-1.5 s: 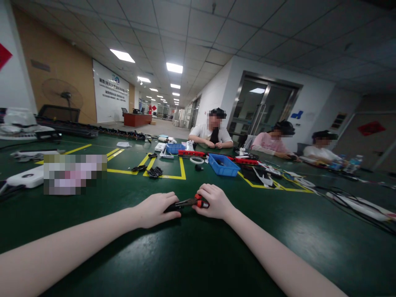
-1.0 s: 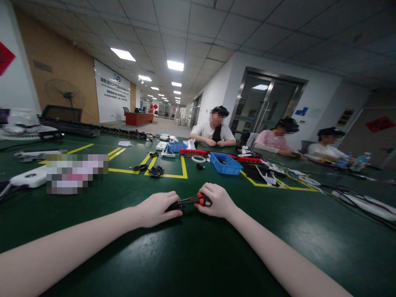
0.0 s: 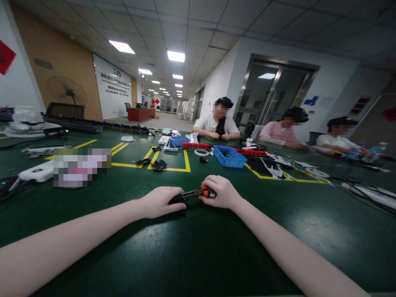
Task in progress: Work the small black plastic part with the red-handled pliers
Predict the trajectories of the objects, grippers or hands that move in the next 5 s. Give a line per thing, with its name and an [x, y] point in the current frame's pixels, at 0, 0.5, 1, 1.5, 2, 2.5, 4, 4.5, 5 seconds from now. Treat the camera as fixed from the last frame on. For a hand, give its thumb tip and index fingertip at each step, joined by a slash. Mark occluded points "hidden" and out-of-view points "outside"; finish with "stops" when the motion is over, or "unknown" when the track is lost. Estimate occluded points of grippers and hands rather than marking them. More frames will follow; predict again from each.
left hand: [185, 206]/[184, 200] [185, 206]/[183, 200] [185, 205]/[183, 198] [186, 201]/[183, 200] [185, 206]/[186, 198] [183, 204]/[188, 193] [183, 204]/[186, 199] [180, 198]/[182, 199] [180, 197]/[181, 198]

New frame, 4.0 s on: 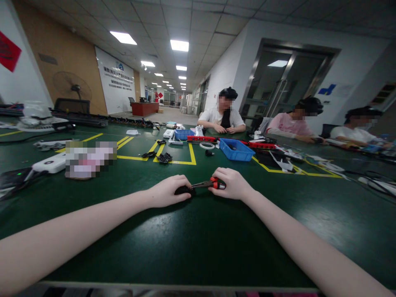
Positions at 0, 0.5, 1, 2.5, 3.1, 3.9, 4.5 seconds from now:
left hand: [190, 196]/[193, 192] [187, 191]/[189, 191] [187, 189]/[188, 190] [187, 190]/[188, 191] [188, 197]/[189, 189] [189, 195]/[191, 184] [188, 191]/[191, 183]

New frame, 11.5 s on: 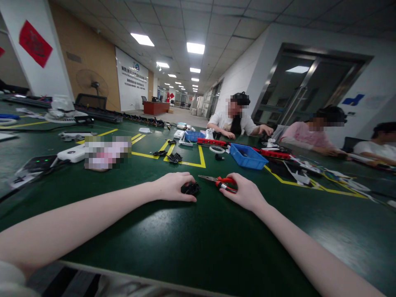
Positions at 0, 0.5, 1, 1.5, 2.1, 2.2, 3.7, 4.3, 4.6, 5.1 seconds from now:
left hand: [197, 201]/[196, 185] [187, 191]/[194, 183] [192, 194]/[193, 185] stops

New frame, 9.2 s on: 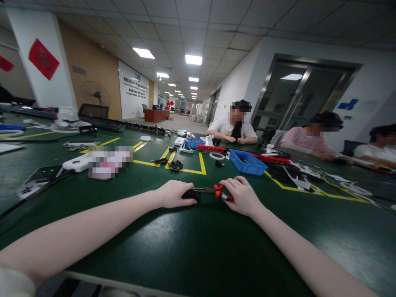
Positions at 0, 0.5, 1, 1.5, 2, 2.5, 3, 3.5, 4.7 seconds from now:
left hand: [196, 202]/[190, 194] [197, 199]/[191, 195] [197, 198]/[203, 184] [197, 198]/[200, 187] [196, 197]/[200, 192] [196, 198]/[204, 185] [196, 197]/[197, 188] [197, 196]/[196, 187] [197, 197]/[193, 188]

